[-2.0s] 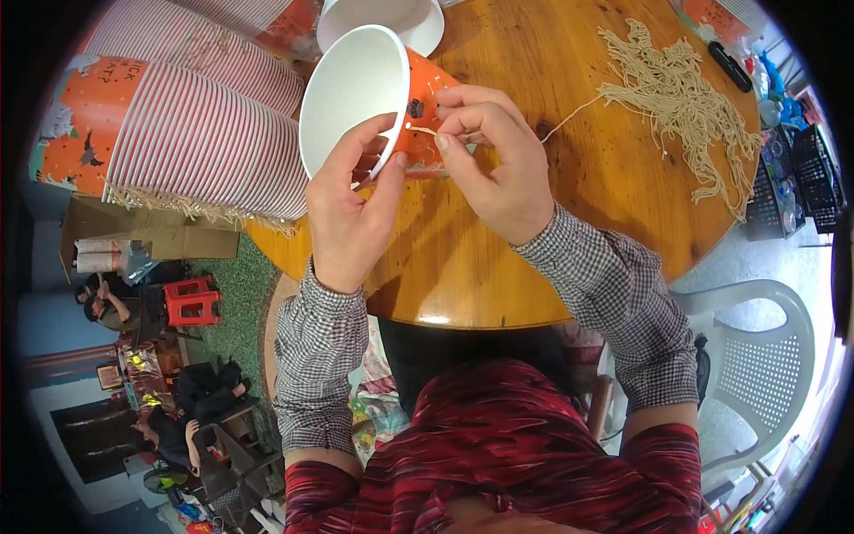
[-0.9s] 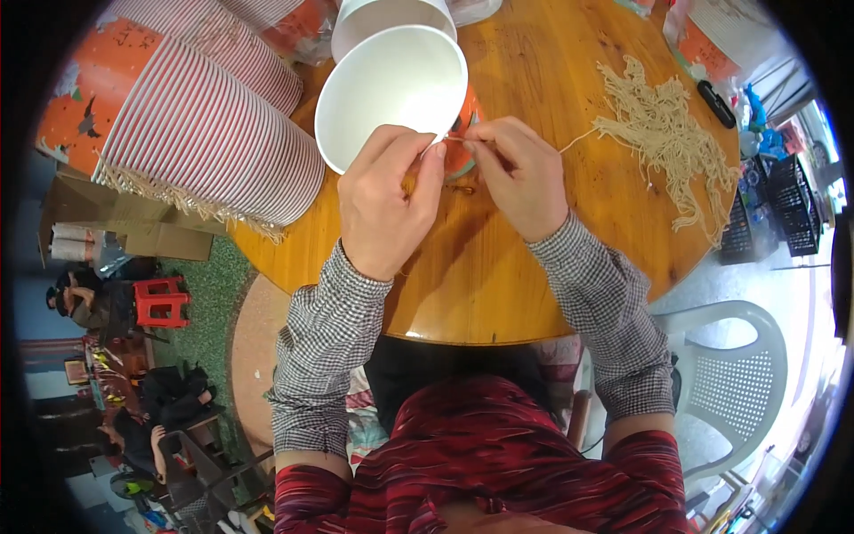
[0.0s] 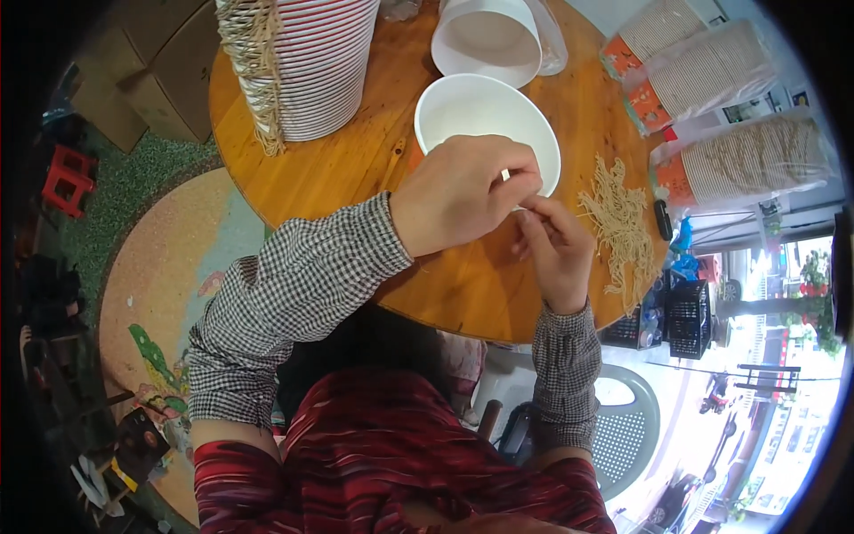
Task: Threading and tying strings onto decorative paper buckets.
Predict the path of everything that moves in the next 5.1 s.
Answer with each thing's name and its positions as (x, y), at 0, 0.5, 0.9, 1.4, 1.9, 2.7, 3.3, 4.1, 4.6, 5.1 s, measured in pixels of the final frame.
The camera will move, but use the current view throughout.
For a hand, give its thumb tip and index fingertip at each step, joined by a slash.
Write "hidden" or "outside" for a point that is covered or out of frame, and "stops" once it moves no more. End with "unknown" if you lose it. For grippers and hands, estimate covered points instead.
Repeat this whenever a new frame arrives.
orange Halloween paper bucket: (483, 139) (468, 162) (482, 192) stops
beige twine string: (523, 208) (508, 237) (510, 283) (525, 308) (516, 301) (514, 302) (523, 286) (504, 277) (525, 285) (510, 275)
left hand: (528, 184)/(522, 181) (504, 235)/(515, 207) (506, 242)/(498, 237) (534, 281)/(522, 281) (542, 274)/(528, 278) (544, 270)/(529, 271) (533, 259)/(521, 246) (542, 246)/(543, 256) (542, 256)/(538, 263) (539, 250)/(533, 250)
right hand: (526, 215)/(521, 199) (521, 224)/(518, 211) (535, 299)/(541, 276) (557, 276)/(558, 266) (563, 288)/(578, 269) (566, 280)/(572, 267) (583, 256)/(588, 253) (558, 280)/(567, 278) (565, 249)/(560, 235) (550, 253)/(554, 248)

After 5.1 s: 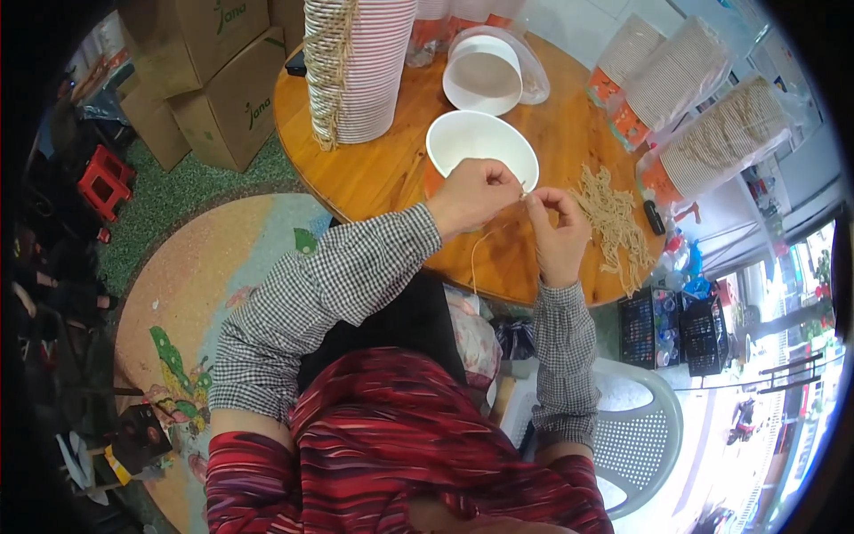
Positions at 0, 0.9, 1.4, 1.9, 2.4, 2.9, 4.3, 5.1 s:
beige twine string: (504, 216) (508, 228) (493, 220) (497, 211) (499, 216) (506, 220) (540, 181) (584, 183)
left hand: (521, 190)/(518, 195) (520, 194)/(519, 190) (521, 182)/(520, 189) (519, 175)/(517, 183) (515, 178)/(515, 181) (512, 171)/(510, 171) (510, 187)/(505, 179) (500, 201)/(499, 198)
right hand: (532, 197)/(535, 195) (532, 200)/(535, 196) (528, 188)/(526, 184) (536, 184)/(538, 173) (530, 185)/(528, 181) (533, 194)/(529, 195) (569, 172)/(575, 159) (669, 175)/(665, 159)

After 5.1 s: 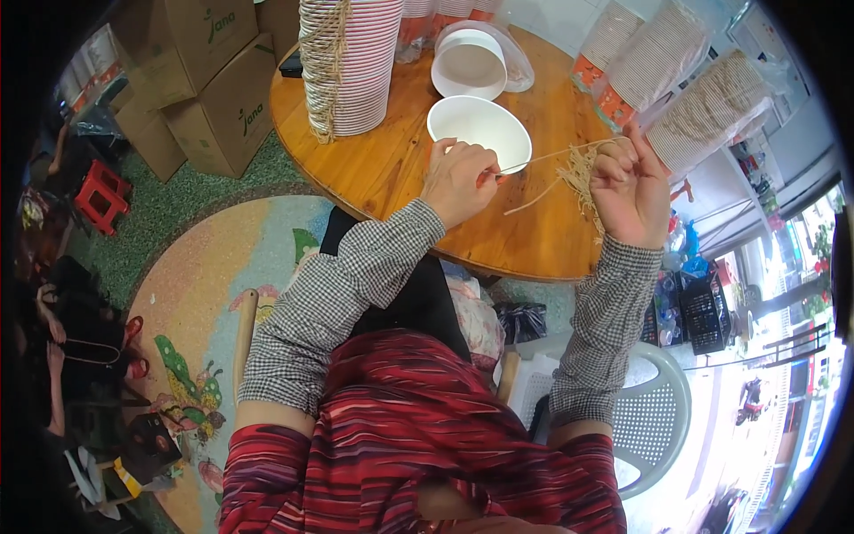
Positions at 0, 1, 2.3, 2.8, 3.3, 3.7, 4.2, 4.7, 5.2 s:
orange Halloween paper bucket: (478, 144) (478, 144) (478, 144) (456, 194) (444, 332) (477, 267) (409, 306) (413, 317) (398, 304)
beige twine string: (567, 150) (417, 253) (414, 276) (421, 280) (452, 284) (475, 287) (501, 291) (463, 304) (429, 271)
left hand: (492, 176)/(490, 173) (423, 294)/(427, 264) (415, 301)/(411, 308) (343, 225)/(344, 206) (344, 243)/(385, 207) (345, 269)/(376, 257) (370, 286)/(384, 277) (398, 306)/(407, 300) (375, 272)/(389, 267)
right hand: (644, 134)/(639, 120) (469, 244)/(461, 228) (483, 264)/(482, 257) (487, 265)/(486, 260) (486, 290)/(474, 303) (509, 256)/(498, 264) (576, 283)/(574, 277) (547, 286)/(542, 279) (445, 275)/(445, 271)

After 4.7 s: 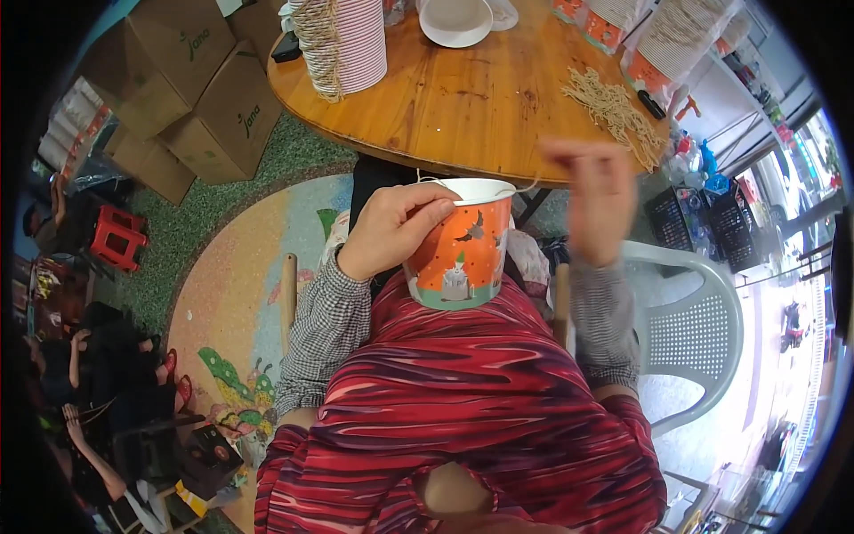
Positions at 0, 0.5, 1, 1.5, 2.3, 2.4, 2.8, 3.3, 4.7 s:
orange Halloween paper bucket: (458, 246) (438, 236) (444, 238) (449, 239) (442, 238) (441, 238) (445, 235) (447, 234) (452, 233)
beige twine string: (510, 192) (469, 178) (468, 182) (459, 175) (450, 184) (453, 186) stops
left hand: (447, 206)/(454, 202) (416, 181)/(429, 178) (431, 197)/(442, 196) (431, 198)/(441, 200) (438, 191)/(450, 187) stops
right hand: (586, 154)/(579, 151) (485, 178)/(484, 176) (488, 186)/(487, 185) (483, 176)/(482, 177) (463, 185)/(465, 183) (466, 186)/(468, 184) (472, 187)/(474, 185) stops

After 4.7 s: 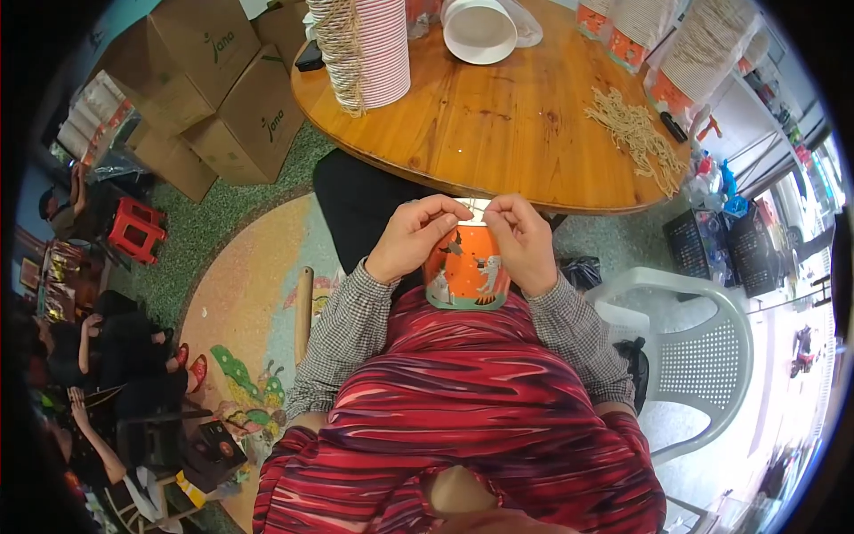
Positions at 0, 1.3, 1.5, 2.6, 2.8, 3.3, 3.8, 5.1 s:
orange Halloween paper bucket: (467, 258) (456, 253) (442, 252) (443, 262) (440, 262) (444, 254) (448, 252) (458, 250)
beige twine string: (476, 214) (469, 227) (459, 238) (471, 242) (467, 243) (456, 232) (446, 222) (460, 222)
left hand: (457, 216)/(467, 216) (446, 210)/(456, 208) (448, 219)/(459, 209) (446, 228)/(447, 214) (447, 227)/(447, 213) (452, 231)/(456, 225) (443, 223)/(441, 225) (454, 218)/(463, 221)
right hand: (491, 216)/(491, 211) (464, 259)/(463, 249) (453, 281)/(450, 272) (487, 254)/(492, 250) (482, 252)/(484, 247) (472, 242)/(472, 231) (475, 233)/(476, 214) (481, 214)/(470, 194)

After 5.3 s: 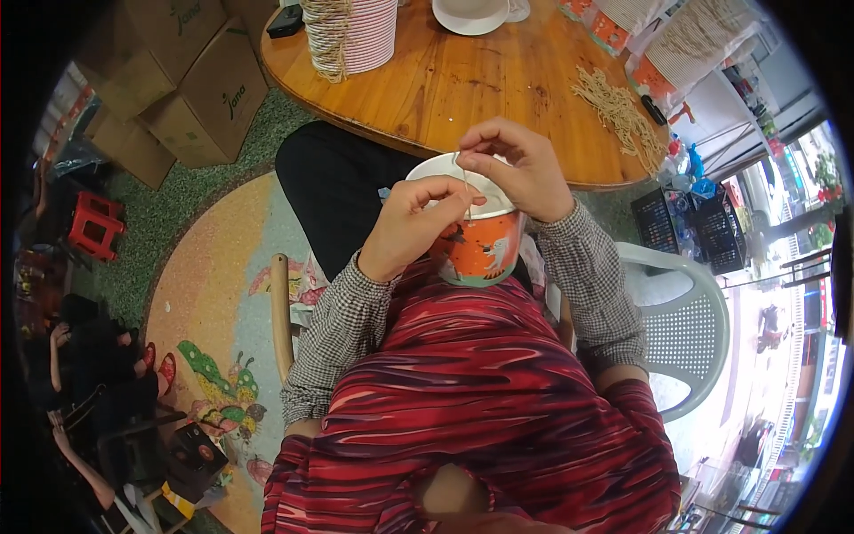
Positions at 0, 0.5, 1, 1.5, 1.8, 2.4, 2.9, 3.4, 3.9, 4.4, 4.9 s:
orange Halloween paper bucket: (470, 220) (455, 217) (452, 238) (472, 224) (490, 219) (494, 203) (503, 219) (491, 214) (482, 208) stops
beige twine string: (467, 190) (457, 176) (449, 139) (479, 135) (496, 135) (497, 140) (519, 159) (508, 151) (504, 147) (512, 140) (503, 141)
left hand: (469, 196)/(480, 202) (451, 180)/(456, 188) (447, 122)/(458, 135) (469, 119)/(479, 126) (489, 123)/(494, 129) (485, 130)/(487, 129) (504, 161)/(510, 148) (503, 149)/(507, 143) (497, 137)/(502, 134) stops
right hand: (470, 163)/(467, 147) (474, 196)/(471, 178) (478, 134)/(479, 127) (504, 136)/(502, 134) (515, 132)/(513, 127) (517, 147)/(516, 141) (530, 170)/(534, 157) (519, 176)/(519, 158) (515, 157)/(516, 152) (529, 149)/(529, 142) (521, 148)/(519, 140)

